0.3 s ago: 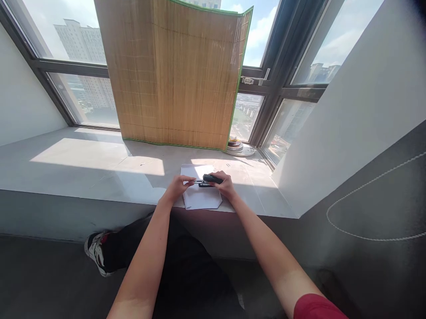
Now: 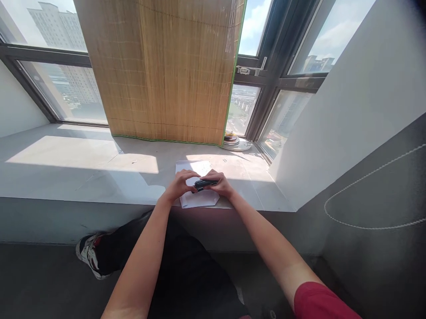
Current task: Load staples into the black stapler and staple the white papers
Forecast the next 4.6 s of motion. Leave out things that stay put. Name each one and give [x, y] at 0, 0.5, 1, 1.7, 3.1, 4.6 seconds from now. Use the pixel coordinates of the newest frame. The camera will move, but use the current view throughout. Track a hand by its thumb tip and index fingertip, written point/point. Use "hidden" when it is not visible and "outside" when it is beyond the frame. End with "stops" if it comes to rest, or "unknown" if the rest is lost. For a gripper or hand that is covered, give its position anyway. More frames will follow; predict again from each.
black stapler: [206, 184] [213, 171] [227, 174] [225, 175] [222, 176] [227, 172]
left hand: [198, 188]/[200, 179] [196, 181]/[195, 175] [209, 190]/[212, 184] [214, 193]/[218, 182] [215, 193]/[219, 182] [211, 192]/[215, 183]
right hand: [202, 187]/[200, 181] [214, 172]/[213, 166] [227, 174]/[224, 169] [224, 176]/[219, 170] [224, 175]/[216, 170] [228, 174]/[225, 163]

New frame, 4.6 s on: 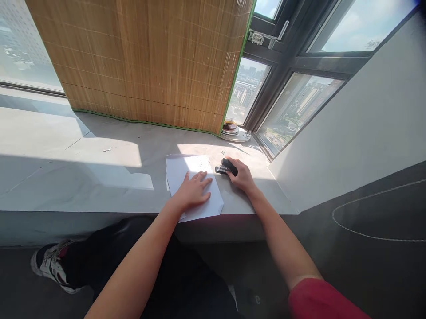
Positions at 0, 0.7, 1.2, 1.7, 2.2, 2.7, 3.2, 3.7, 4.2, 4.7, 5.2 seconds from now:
black stapler: [226, 167] [201, 169] [226, 172] [220, 171] [220, 171] [220, 171] [147, 159] [190, 161] [193, 175] stops
stack of white papers: [193, 186] [203, 189] [230, 189] [148, 180] [148, 180] [148, 180] [148, 180] [191, 181] stops
left hand: [209, 192]/[213, 180] [174, 170]/[179, 170] [174, 169]/[180, 171] [186, 194]/[179, 199] [216, 270]/[211, 259] unknown
right hand: [228, 170]/[225, 157] [205, 174]/[203, 165] [227, 164]/[227, 164] [210, 158]/[207, 152] [166, 149]/[169, 141] [150, 138]/[149, 133] [149, 169]/[137, 149] [189, 170]/[185, 150] [196, 180]/[193, 171] [214, 168]/[211, 178] [212, 168]/[213, 178]

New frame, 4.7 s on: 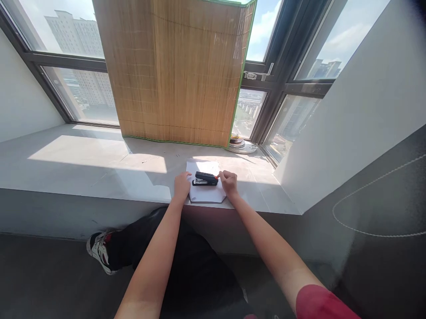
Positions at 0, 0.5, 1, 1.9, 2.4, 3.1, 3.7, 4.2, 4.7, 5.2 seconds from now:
small strip of staples: hidden hidden hidden [174, 181] [177, 179] [227, 160] stops
small strip of staples: hidden hidden hidden hidden hidden hidden hidden [179, 163] [182, 166] [186, 170]
left hand: [185, 184]/[192, 175] [173, 170]/[178, 167] [173, 169]/[180, 165] [163, 169]/[170, 165] [163, 166]/[177, 164] [158, 168]/[167, 168] [175, 154]/[173, 154] [179, 163]/[181, 162] unknown
right hand: [221, 173]/[220, 181] [220, 172]/[221, 181] [208, 178]/[209, 174] [204, 183]/[207, 179] [179, 183]/[176, 183] [229, 161]/[227, 161] [229, 172]/[227, 172] [229, 172]/[227, 173] [205, 181]/[206, 176] [205, 183]/[206, 180]

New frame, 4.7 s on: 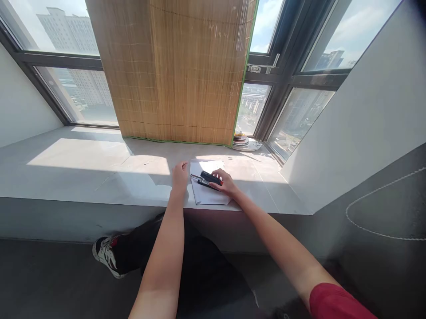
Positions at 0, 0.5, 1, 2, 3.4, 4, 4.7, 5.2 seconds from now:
black stapler: [210, 180] [210, 179] [211, 178] [217, 175] [248, 172] [241, 174] [236, 174] [233, 174]
small strip of staples: [186, 166] [190, 171] [195, 175] hidden hidden hidden hidden hidden
right hand: [210, 182]/[211, 176] [210, 184]/[211, 181] [212, 182]/[211, 177] [217, 177]/[216, 169] [246, 173]/[247, 167] [240, 175]/[239, 169] [233, 175]/[231, 169] [233, 174]/[228, 166]

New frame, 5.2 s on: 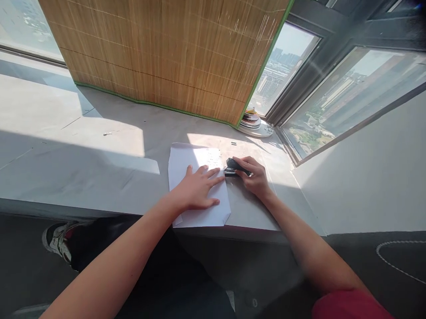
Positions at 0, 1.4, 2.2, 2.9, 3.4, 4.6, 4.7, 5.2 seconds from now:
right hand: [236, 169]/[231, 158] [236, 169]/[227, 160] [235, 169]/[226, 159] [234, 173]/[223, 162] [235, 171]/[225, 159] [236, 170]/[227, 155] stops

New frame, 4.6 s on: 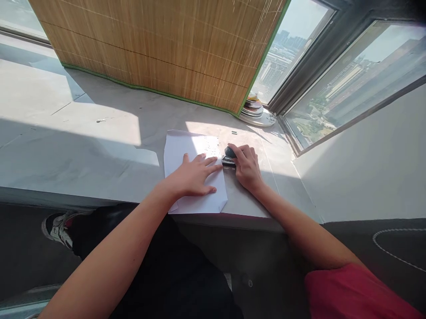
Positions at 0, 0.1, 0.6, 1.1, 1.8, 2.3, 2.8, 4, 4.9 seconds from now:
black stapler: [230, 158] [230, 158] [229, 157] [230, 157] [230, 157] [228, 160] [233, 156] [222, 154] [227, 156]
stack of white papers: [194, 173] [195, 173] [194, 174] [194, 173] [196, 172] [196, 172] [196, 173] [222, 172] [149, 162]
left hand: [216, 189]/[225, 168] [216, 189]/[225, 169] [215, 190]/[224, 169] [217, 185]/[224, 163] [218, 185]/[226, 168] [218, 185]/[225, 169] [218, 185]/[224, 169] [179, 151]/[187, 154] [215, 253]/[203, 229]
right hand: [235, 160]/[227, 144] [236, 160]/[228, 144] [236, 159]/[227, 145] [236, 160]/[229, 142] [235, 159]/[228, 143] [232, 166]/[220, 152] [240, 159]/[232, 146] [224, 159]/[220, 144] [216, 139]/[216, 132]

